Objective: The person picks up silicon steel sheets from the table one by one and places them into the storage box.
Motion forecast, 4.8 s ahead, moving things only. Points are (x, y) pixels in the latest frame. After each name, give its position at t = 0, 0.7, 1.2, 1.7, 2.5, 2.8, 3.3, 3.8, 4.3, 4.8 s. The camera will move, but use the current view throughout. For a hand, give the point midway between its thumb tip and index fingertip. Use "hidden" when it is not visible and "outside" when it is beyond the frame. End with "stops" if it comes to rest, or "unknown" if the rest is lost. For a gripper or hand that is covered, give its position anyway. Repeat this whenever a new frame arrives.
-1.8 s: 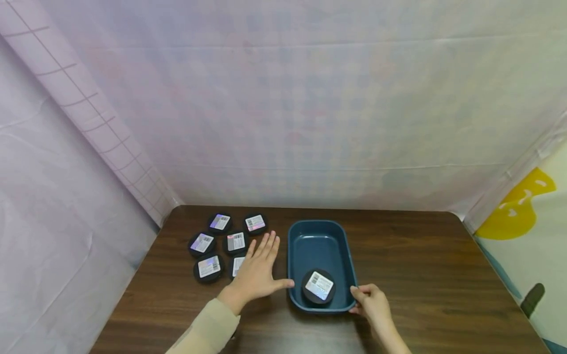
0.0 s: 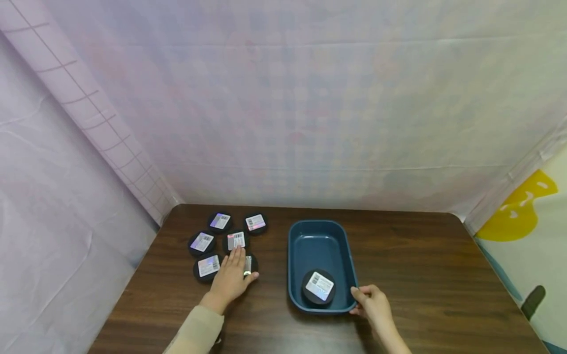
round black disc with white label: (245, 265) (245, 265) (246, 269) (246, 270) (246, 269) (246, 270) (248, 267) (253, 264) (261, 263) (272, 264)
left hand: (248, 260) (246, 262) (249, 268) (249, 268) (251, 269) (250, 270) (252, 266) (257, 262) (264, 259) (275, 261)

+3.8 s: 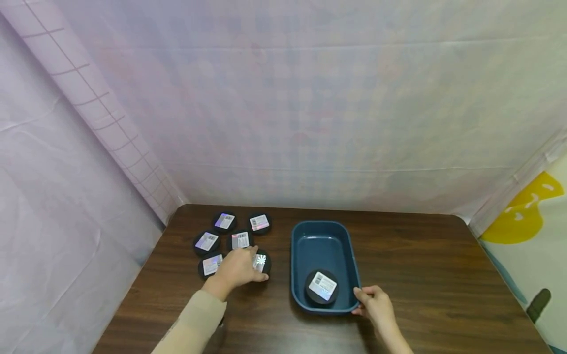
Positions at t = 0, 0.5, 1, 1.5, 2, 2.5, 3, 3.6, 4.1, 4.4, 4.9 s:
round black disc with white label: (257, 263) (264, 260) (275, 262) (295, 266) (303, 268) (309, 269) (313, 272) (320, 276) (323, 279) stops
left hand: (261, 261) (268, 259) (278, 260) (297, 264) (306, 268) (312, 269) (315, 271) (322, 276) (325, 279) stops

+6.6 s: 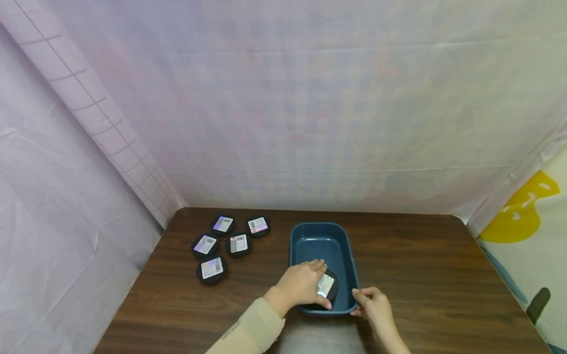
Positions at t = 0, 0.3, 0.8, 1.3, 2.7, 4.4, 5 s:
left hand: (325, 284) (330, 278) (318, 268) (299, 266) (270, 264) (222, 257) (214, 258)

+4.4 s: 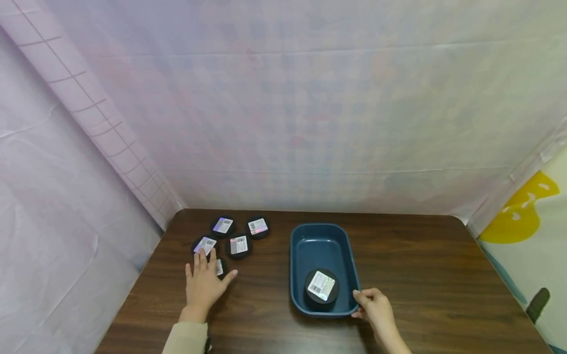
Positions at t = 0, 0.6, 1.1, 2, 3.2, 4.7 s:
left hand: (222, 258) (214, 260) (213, 262) (216, 268) (217, 268) (225, 259)

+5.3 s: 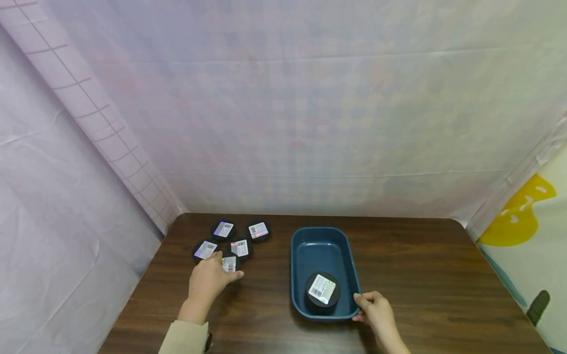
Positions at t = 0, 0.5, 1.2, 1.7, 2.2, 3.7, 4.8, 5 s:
round black disc with white label: (226, 265) (230, 264) (236, 265) (244, 265) (249, 266) (270, 276) (290, 278) (294, 279)
left hand: (229, 262) (233, 262) (238, 262) (246, 261) (252, 263) (274, 272) (293, 275) (297, 275)

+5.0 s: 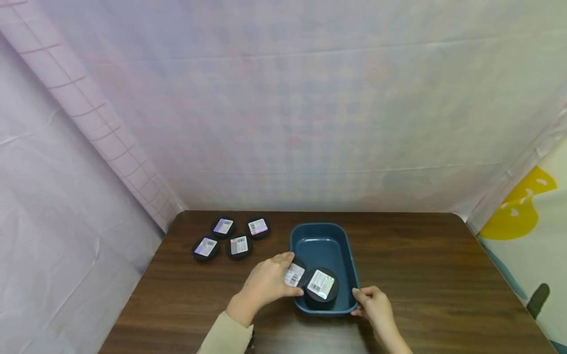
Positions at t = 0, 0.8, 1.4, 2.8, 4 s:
round black disc with white label: (292, 274) (307, 275) (314, 276) hidden (324, 282)
left hand: (296, 270) (310, 272) (317, 272) unknown

